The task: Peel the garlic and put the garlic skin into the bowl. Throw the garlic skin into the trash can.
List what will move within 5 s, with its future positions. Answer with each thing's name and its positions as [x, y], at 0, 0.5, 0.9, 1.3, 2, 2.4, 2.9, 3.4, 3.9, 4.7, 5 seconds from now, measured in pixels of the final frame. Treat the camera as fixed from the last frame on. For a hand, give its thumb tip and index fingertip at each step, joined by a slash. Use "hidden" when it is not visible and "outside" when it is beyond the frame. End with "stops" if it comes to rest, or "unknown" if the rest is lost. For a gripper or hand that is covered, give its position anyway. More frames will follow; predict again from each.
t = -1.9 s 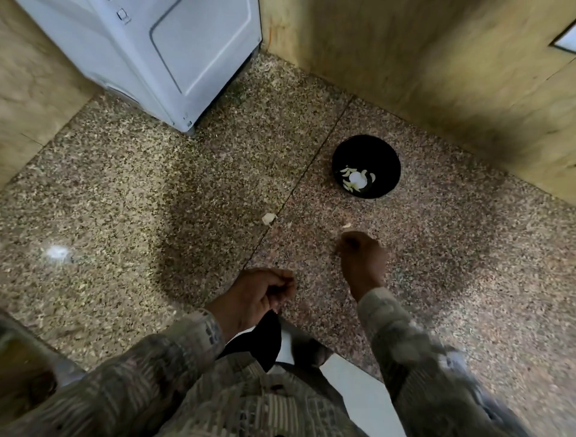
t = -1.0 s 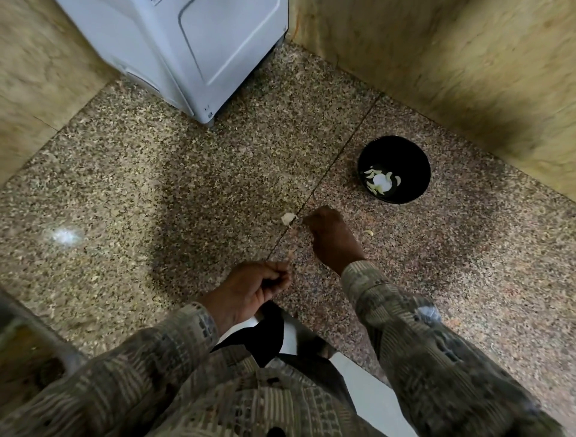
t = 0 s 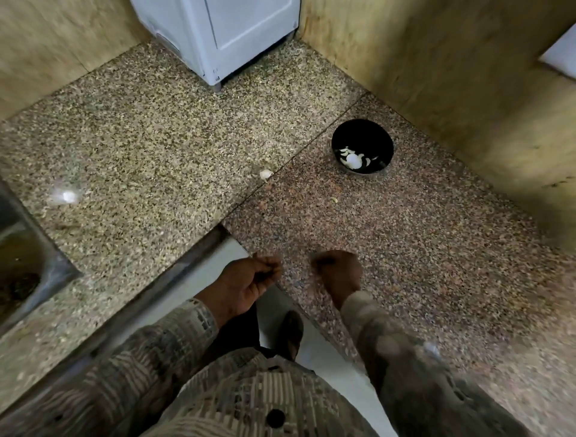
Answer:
garlic skin scraps: hidden [280, 267] [106, 369] outside outside hidden hidden hidden hidden hidden hidden
left hand: [269, 270]/[277, 264] [233, 289]/[239, 277] [76, 402]/[70, 387] outside outside [124, 416]/[125, 414] [121, 434]/[109, 430] outside outside [295, 229]/[288, 177] [280, 189]/[278, 162]
right hand: [316, 264]/[312, 260] [279, 278]/[279, 271] [117, 378]/[109, 368] outside [113, 422]/outside [132, 404]/[137, 403] [112, 430]/[106, 423] outside outside/[11, 402] [325, 233]/[343, 199] [332, 202]/[340, 191]

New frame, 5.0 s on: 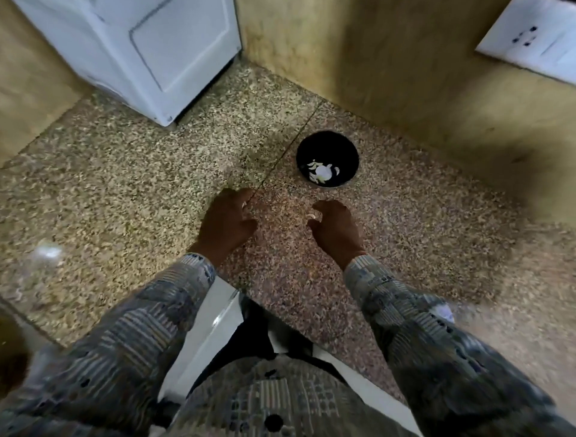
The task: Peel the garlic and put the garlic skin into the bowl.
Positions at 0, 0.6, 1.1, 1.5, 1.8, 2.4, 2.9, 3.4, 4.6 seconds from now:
partial garlic bulb: hidden [246, 202] [277, 196] [286, 198] [285, 199] [283, 197] [283, 197] [284, 204] [299, 206]
left hand: [254, 222]/[247, 194] [249, 213]/[250, 208] [274, 203]/[284, 199] [282, 209]/[292, 200] [284, 205]/[294, 197] [282, 204]/[290, 197] [283, 201]/[287, 192] [282, 205]/[287, 200] [278, 201]/[282, 200]
right hand: [308, 223]/[314, 209] [305, 172]/[305, 172] [284, 211]/[287, 206] [287, 211]/[295, 206] [288, 213]/[296, 208] [287, 206]/[290, 204] [291, 205]/[292, 202] [287, 210]/[291, 199] [297, 211]/[296, 204]

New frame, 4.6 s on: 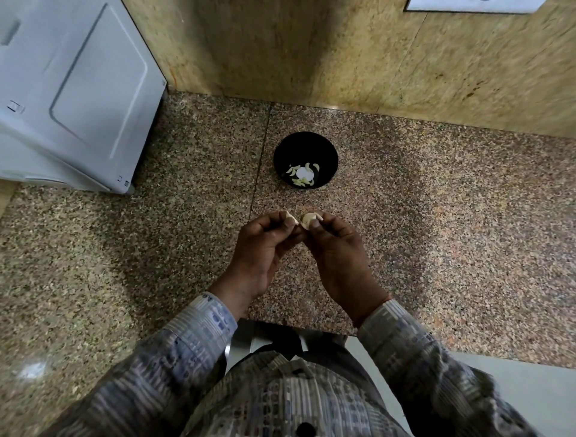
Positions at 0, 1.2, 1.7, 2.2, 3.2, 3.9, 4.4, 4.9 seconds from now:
partial garlic bulb: [311, 220] [261, 240] stops
garlic clove: [292, 217] [280, 249] [269, 254] [253, 258] [273, 264] [310, 261] [313, 255] [317, 248]
left hand: [290, 224]/[292, 221] [275, 250]/[281, 251] [263, 255]/[268, 255] [250, 261]/[255, 259] [273, 271]/[276, 264] [304, 265]/[302, 265] [302, 266]/[302, 263] [310, 251]/[313, 248]
right hand: [311, 226]/[308, 219] [284, 257]/[285, 251] [278, 251]/[276, 250] [260, 251]/[258, 250] [282, 272]/[283, 270] [316, 259]/[316, 259] [317, 260]/[317, 263] [325, 255]/[324, 250]

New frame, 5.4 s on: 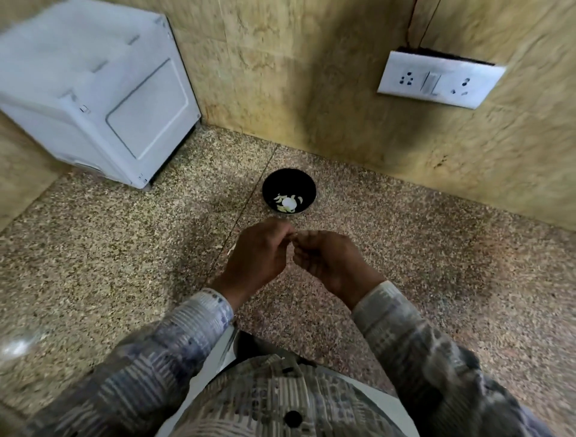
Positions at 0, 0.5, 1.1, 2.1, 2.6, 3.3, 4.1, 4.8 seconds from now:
garlic clove: [292, 236] [306, 223] [269, 254] [279, 275] [279, 273] [285, 246] stops
garlic skin scraps: hidden hidden [282, 265] [276, 271] [273, 274] [273, 274] hidden hidden
left hand: [286, 232]/[289, 236] [297, 226]/[302, 224] [262, 257]/[266, 256] [271, 270]/[273, 268] [270, 272]/[273, 270] [252, 298]/[259, 287] [257, 320]/[250, 332] [273, 346]/[286, 346]
right hand: [302, 240]/[299, 238] [314, 232]/[310, 230] [287, 261]/[287, 267] [284, 269]/[283, 270] [286, 275]/[282, 274] [301, 255]/[294, 259] [270, 304]/[282, 276] [258, 330]/[250, 318]

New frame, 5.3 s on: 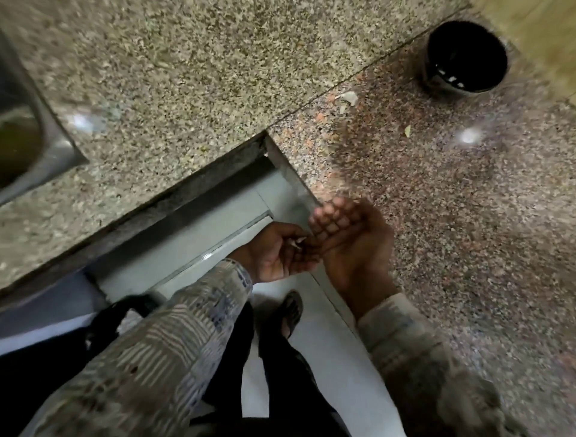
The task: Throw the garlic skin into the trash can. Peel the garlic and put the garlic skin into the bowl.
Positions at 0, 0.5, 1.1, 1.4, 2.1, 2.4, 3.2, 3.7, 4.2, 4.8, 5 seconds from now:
garlic skin scraps: [296, 243] [116, 311] hidden hidden hidden hidden hidden hidden hidden hidden hidden
left hand: [306, 238]/[318, 249] [148, 297]/[148, 293] unknown
right hand: [353, 203]/[336, 206] [171, 252]/[164, 263] [76, 346]/[73, 352] [91, 352]/[86, 346] [57, 357]/[52, 354] [45, 362]/[40, 365] [78, 371]/[59, 348] outside outside [288, 251]/[361, 108] [424, 201]/[513, 77]

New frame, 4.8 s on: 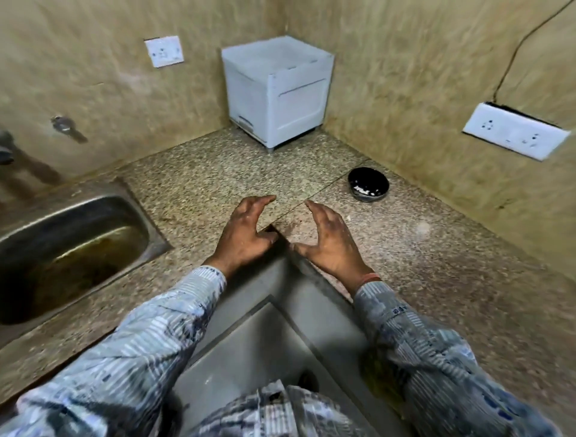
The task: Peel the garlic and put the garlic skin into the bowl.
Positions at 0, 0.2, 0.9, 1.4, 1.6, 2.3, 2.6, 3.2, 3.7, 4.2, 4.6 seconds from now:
garlic clove: hidden hidden hidden [313, 206] [313, 206] [331, 214] [340, 219] [341, 221] [341, 219] [340, 222] [346, 214]
left hand: [276, 235]/[273, 197] [319, 221]/[319, 185] [336, 209]/[339, 181] [313, 204]/[313, 191] [314, 202]/[310, 196] [327, 214]/[327, 214] [340, 221]/[339, 222] [330, 222]/[334, 220] [332, 222]/[334, 220] [332, 221]/[335, 220] [340, 214]/[341, 216]
right hand: [292, 246]/[308, 202] [338, 231]/[354, 191] [349, 214]/[367, 197] [344, 212]/[351, 216] [347, 210]/[351, 217] [337, 214]/[338, 212] [340, 220]/[340, 221] [344, 222]/[346, 226] [344, 221]/[348, 225] [343, 223]/[346, 227] [350, 218]/[348, 215]

